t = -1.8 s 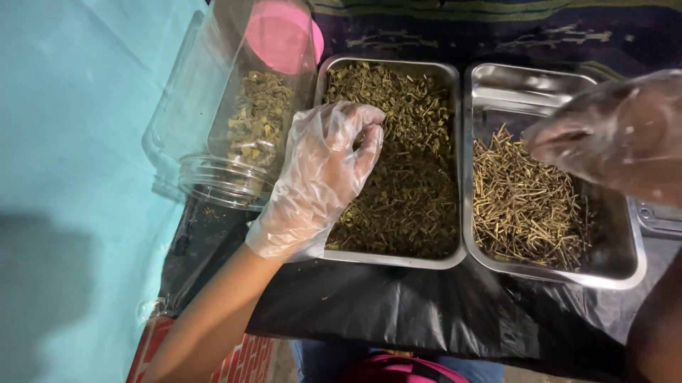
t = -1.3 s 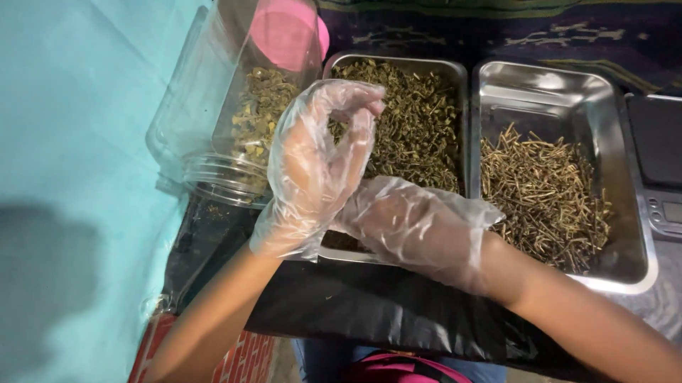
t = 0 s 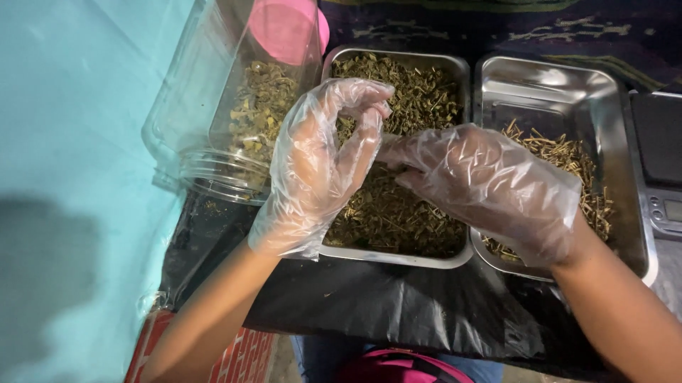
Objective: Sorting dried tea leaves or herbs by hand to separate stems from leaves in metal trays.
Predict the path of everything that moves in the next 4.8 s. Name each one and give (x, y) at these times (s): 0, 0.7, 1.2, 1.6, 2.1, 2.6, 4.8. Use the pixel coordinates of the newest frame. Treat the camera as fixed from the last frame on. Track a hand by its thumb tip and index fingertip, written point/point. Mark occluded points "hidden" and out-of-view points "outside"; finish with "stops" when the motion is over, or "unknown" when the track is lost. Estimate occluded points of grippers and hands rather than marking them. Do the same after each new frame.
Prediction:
pinch of dried stems: hidden (388, 196) (394, 175) (380, 188) (508, 157) hidden hidden
left hand: (374, 112)/(384, 93) (376, 113)/(387, 96) (377, 116)/(387, 95) (381, 116)/(392, 98) (387, 121)/(396, 107) (387, 126)/(395, 117) (387, 121)/(393, 107)
right hand: (451, 145)/(383, 170) (407, 200)/(387, 195) (488, 78)/(423, 143) (540, 229)/(425, 151) (569, 136)/(535, 138) (462, 201)/(409, 172) (487, 113)/(449, 139)

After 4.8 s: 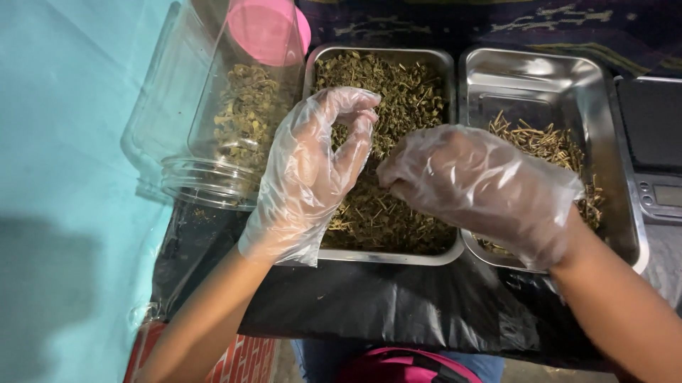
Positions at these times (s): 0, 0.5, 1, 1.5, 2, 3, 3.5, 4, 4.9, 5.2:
pinch of dried stems: (384, 181) (384, 186) (498, 171) hidden hidden hidden hidden hidden hidden hidden
left hand: (365, 117)/(371, 102) (363, 119)/(372, 104) (370, 126)/(362, 108) (370, 125)/(378, 110) (376, 127)/(382, 113) (371, 129)/(382, 117) (372, 133)/(382, 117) (364, 137)/(383, 127) (375, 137)/(384, 119) (373, 140)/(381, 123)
right hand: (466, 104)/(426, 132) (531, 153)/(430, 147) (647, 177)/(581, 134) (534, 207)/(536, 196) (617, 190)/(562, 141) (548, 168)/(531, 172) (540, 219)/(508, 173) (518, 185)/(508, 158) (597, 121)/(540, 132) (629, 122)/(546, 143)

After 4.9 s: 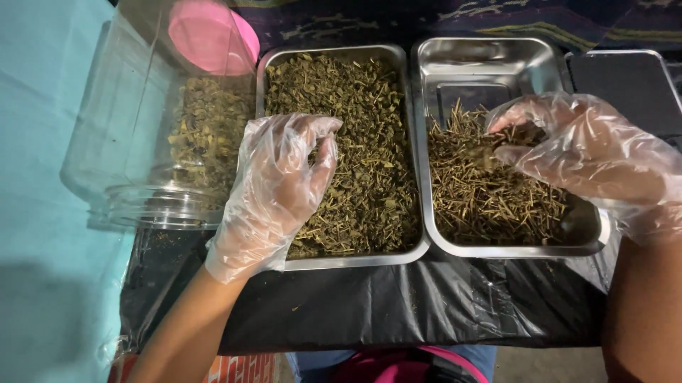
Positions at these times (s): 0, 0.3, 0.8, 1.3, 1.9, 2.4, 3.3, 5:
left hand: (326, 143)/(330, 125) (324, 146)/(328, 129) (316, 148)/(330, 142) (307, 148)/(330, 140) (311, 133)/(326, 112) (310, 132)/(310, 110) (320, 138)/(324, 121) (354, 172)/(361, 162)
right hand: (547, 102)/(494, 118) (577, 101)/(501, 129) (480, 168)/(471, 157) (527, 100)/(509, 103) (442, 165)/(385, 96) (386, 205)/(339, 183) (429, 187)/(377, 153) (520, 116)/(421, 123)

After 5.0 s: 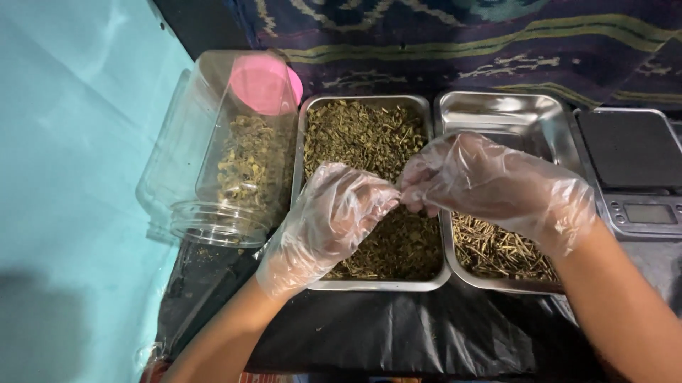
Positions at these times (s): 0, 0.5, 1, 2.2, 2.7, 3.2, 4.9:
left hand: (381, 197)/(388, 189) (393, 198)/(387, 179) (370, 170)/(366, 155) (361, 168)/(361, 152) (373, 199)/(373, 172) (354, 199)/(354, 182) (378, 189)/(381, 179)
right hand: (531, 158)/(439, 159) (497, 135)/(451, 158) (476, 174)/(484, 166) (450, 140)/(454, 139) (524, 135)/(478, 153) (420, 145)/(405, 140) (569, 162)/(524, 155)

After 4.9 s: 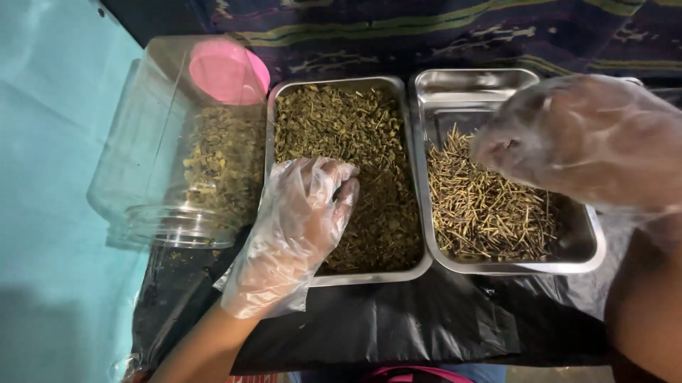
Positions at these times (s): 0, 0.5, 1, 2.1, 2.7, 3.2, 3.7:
pinch of dried leaves: hidden hidden hidden (368, 217) (366, 238) (205, 238) hidden
left hand: (348, 182)/(350, 171) (382, 230)/(385, 200) (374, 235)/(380, 205) (370, 223)/(373, 212) (358, 247)/(366, 238) (212, 239)/(212, 241) (232, 232)/(243, 215)
right hand: (543, 143)/(498, 137) (521, 128)/(493, 121) (495, 132)/(464, 125) (484, 120)/(480, 111) (480, 158)/(440, 162) (478, 145)/(458, 160) (439, 180)/(468, 183)

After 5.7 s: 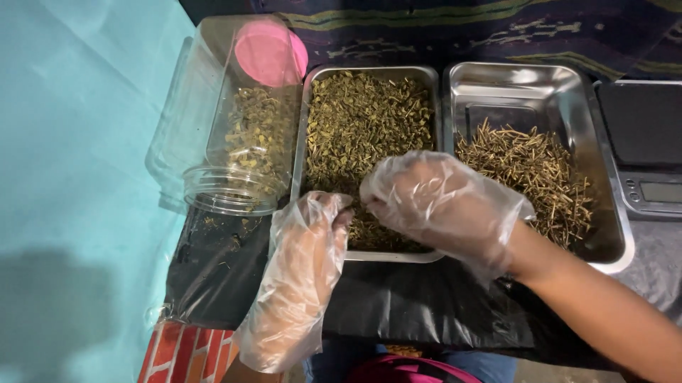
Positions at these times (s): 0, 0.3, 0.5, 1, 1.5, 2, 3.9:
small dried leafy sprig: hidden hidden hidden hidden hidden (367, 183) (391, 191)
left hand: (340, 205)/(339, 202) (358, 218)/(358, 196) (358, 212)/(359, 202) (240, 235)/(256, 229) (260, 230)/(260, 234) (370, 198)/(367, 178) (391, 205)/(387, 192)
right hand: (407, 161)/(402, 165) (373, 197)/(381, 207) (381, 195)/(380, 203) (394, 186)/(392, 188) (519, 234)/(413, 172) (387, 188)/(376, 182) (433, 159)/(405, 162)

